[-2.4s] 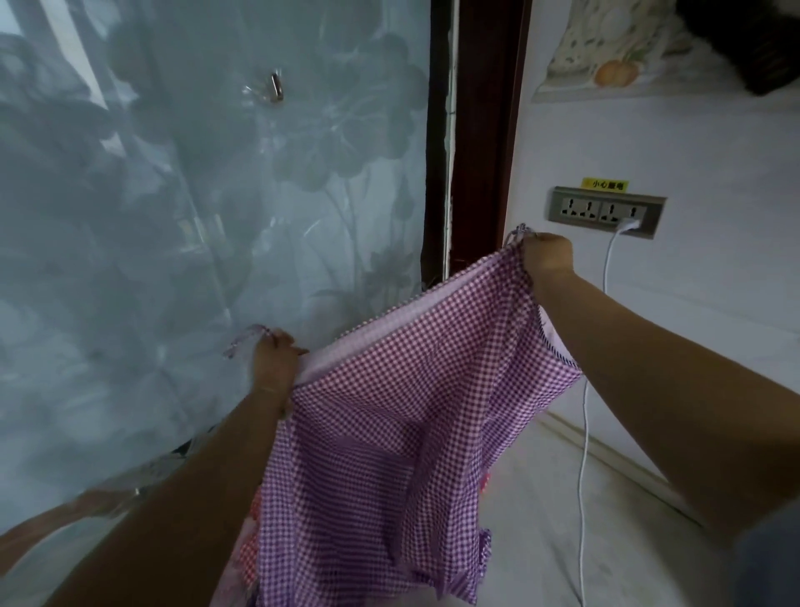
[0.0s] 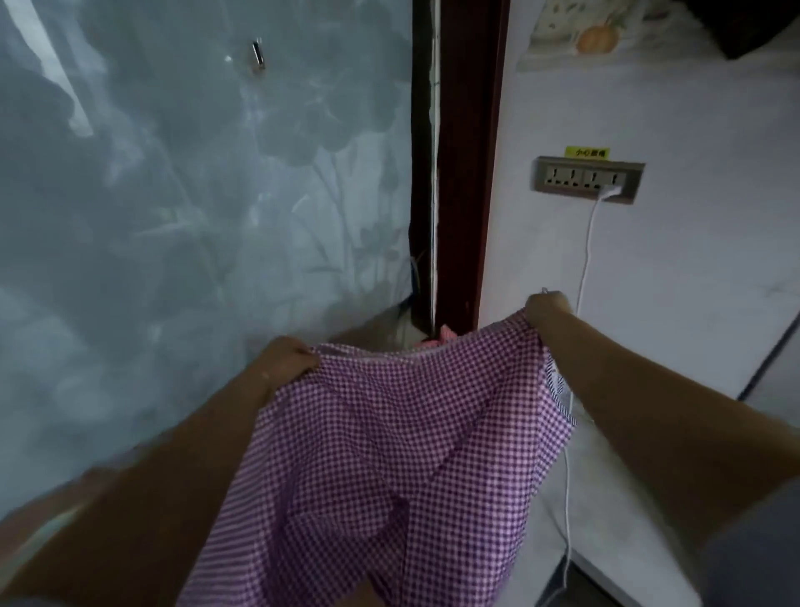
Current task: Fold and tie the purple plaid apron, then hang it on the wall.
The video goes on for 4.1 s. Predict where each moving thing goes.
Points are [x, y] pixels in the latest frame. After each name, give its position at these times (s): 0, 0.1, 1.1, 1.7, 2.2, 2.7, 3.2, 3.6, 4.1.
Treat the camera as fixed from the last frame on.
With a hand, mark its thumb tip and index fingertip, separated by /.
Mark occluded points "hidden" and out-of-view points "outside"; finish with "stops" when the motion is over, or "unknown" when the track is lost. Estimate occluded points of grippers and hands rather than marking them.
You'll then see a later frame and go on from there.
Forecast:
purple plaid apron: [394, 469] [398, 486] [397, 481] [400, 469] [402, 455] [400, 423] [404, 424] [400, 423] [414, 425]
left hand: [321, 361]/[317, 367] [343, 369]/[338, 377] [377, 378]/[374, 382] [398, 366]/[395, 382] [386, 360]/[379, 367] [319, 320]/[319, 311] [328, 337]/[326, 359] [331, 355]/[334, 354] [313, 371]/[287, 379]
right hand: [526, 296]/[531, 300] [495, 301]/[517, 300] [394, 359]/[405, 363] [394, 368]/[398, 363] [398, 325]/[404, 333] [418, 262]/[427, 272] [424, 247]/[436, 256] [433, 234]/[439, 242] [445, 226]/[451, 232]

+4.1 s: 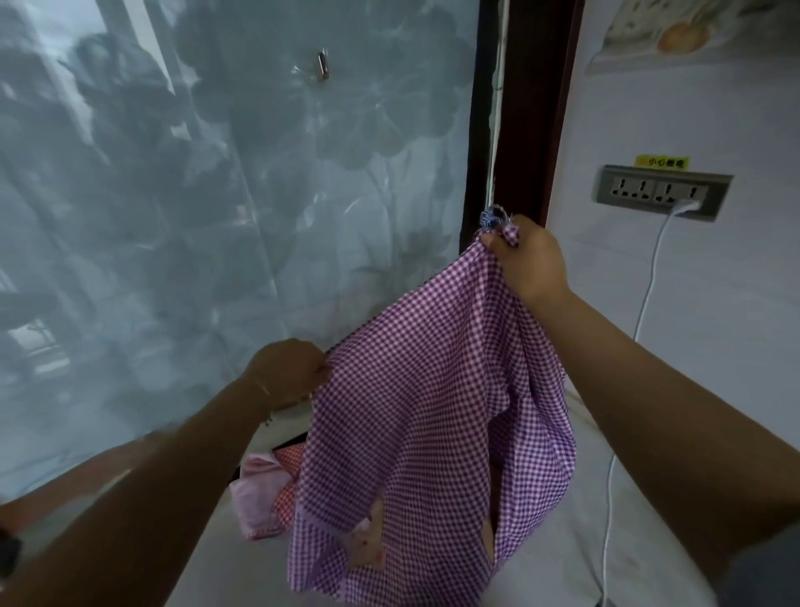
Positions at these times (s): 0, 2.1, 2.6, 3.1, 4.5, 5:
purple plaid apron: [438, 432] outside outside [392, 559] [378, 550] [403, 544]
right hand: [488, 230]/[495, 236] [562, 556]/[575, 556] [498, 477]/[508, 471] [476, 423]/[492, 430] [472, 487]/[489, 480] [484, 523]/[502, 509]

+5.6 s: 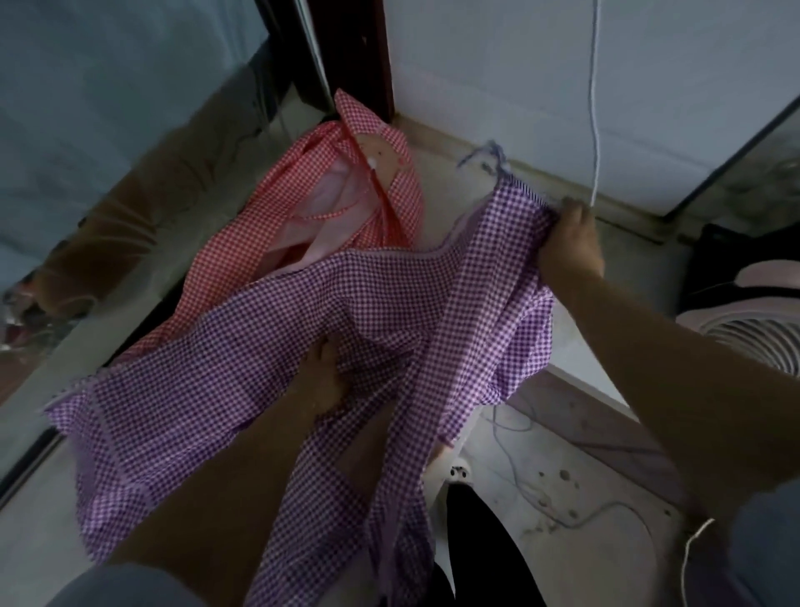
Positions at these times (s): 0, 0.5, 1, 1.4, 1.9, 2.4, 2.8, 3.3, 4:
purple plaid apron: [338, 363] [314, 393] [285, 399] [293, 414] [285, 410] [289, 400] [302, 388] [298, 406] [248, 452]
left hand: [352, 374]/[335, 334] [424, 494]/[437, 467] [328, 395]/[335, 421] [188, 383]/[194, 382] [244, 379]/[189, 354] [143, 429]/[125, 444] [220, 341]/[204, 319] [210, 426]/[210, 389] [160, 387]/[130, 366]
right hand: [562, 240]/[565, 204] [448, 358]/[435, 347] [445, 315]/[437, 306] [361, 365]/[353, 345] [304, 450]/[281, 415] [348, 337]/[338, 308] [330, 277]/[358, 238] [323, 284]/[342, 273] [398, 304]/[410, 287]

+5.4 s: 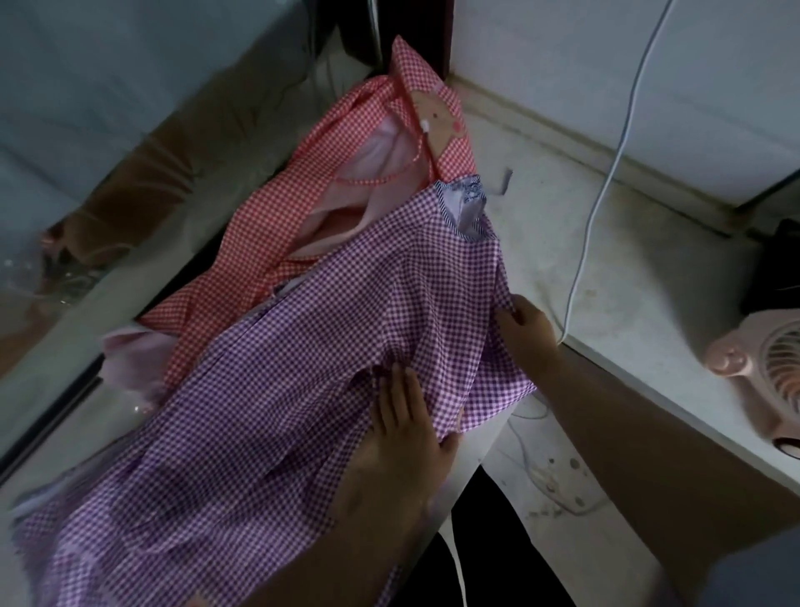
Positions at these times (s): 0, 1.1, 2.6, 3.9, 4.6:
purple plaid apron: [306, 400] [272, 459] [281, 406] [325, 457] [309, 452]
left hand: [465, 432]/[405, 377] [384, 555]/[383, 509] [100, 433]/[109, 429] [180, 515]/[182, 501] [121, 483]/[119, 491]
right hand: [496, 310]/[502, 306] [472, 382]/[443, 361] [377, 251]/[389, 242] [382, 339]/[388, 315] [365, 324]/[382, 327]

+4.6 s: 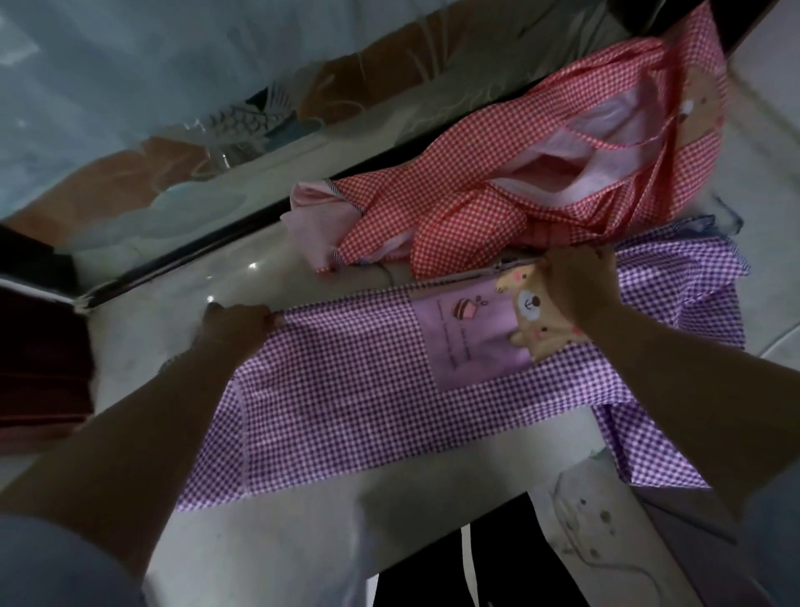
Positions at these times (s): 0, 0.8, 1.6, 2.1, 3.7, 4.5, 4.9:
purple plaid apron: [444, 363] [442, 349] [460, 352] [480, 360] [481, 355] [480, 363] [477, 365]
left hand: [282, 310]/[270, 317] [353, 357]/[351, 321] [518, 418]/[523, 371] [604, 435]/[607, 378] [478, 358]/[461, 361] [348, 373]/[363, 369] [381, 359]/[358, 355]
right hand: [550, 273]/[560, 284] [510, 294]/[527, 272] [661, 370]/[716, 385] [684, 383]/[674, 384] [631, 327]/[632, 337] [660, 344]/[696, 334] [584, 364]/[586, 366]

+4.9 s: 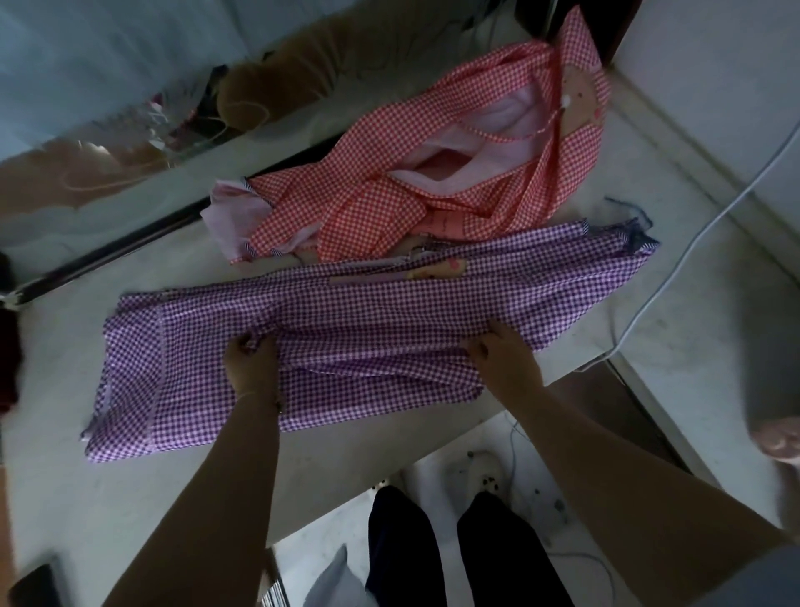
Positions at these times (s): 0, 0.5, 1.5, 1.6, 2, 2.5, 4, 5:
purple plaid apron: [369, 340] [361, 337] [364, 339] [366, 336] [372, 333] [377, 320] [379, 331] [352, 333]
left hand: [275, 336]/[259, 334] [399, 350]/[389, 317] [349, 428]/[344, 371] [324, 415]/[328, 371] [297, 353]/[300, 338] [277, 312]/[273, 307] [195, 350]/[174, 340] [35, 354]/[70, 365]
right hand: [463, 335]/[477, 341] [421, 346]/[426, 327] [451, 416]/[430, 364] [467, 407]/[448, 354] [461, 319]/[431, 291] [461, 281]/[476, 280] [366, 334]/[380, 301] [334, 336]/[377, 298]

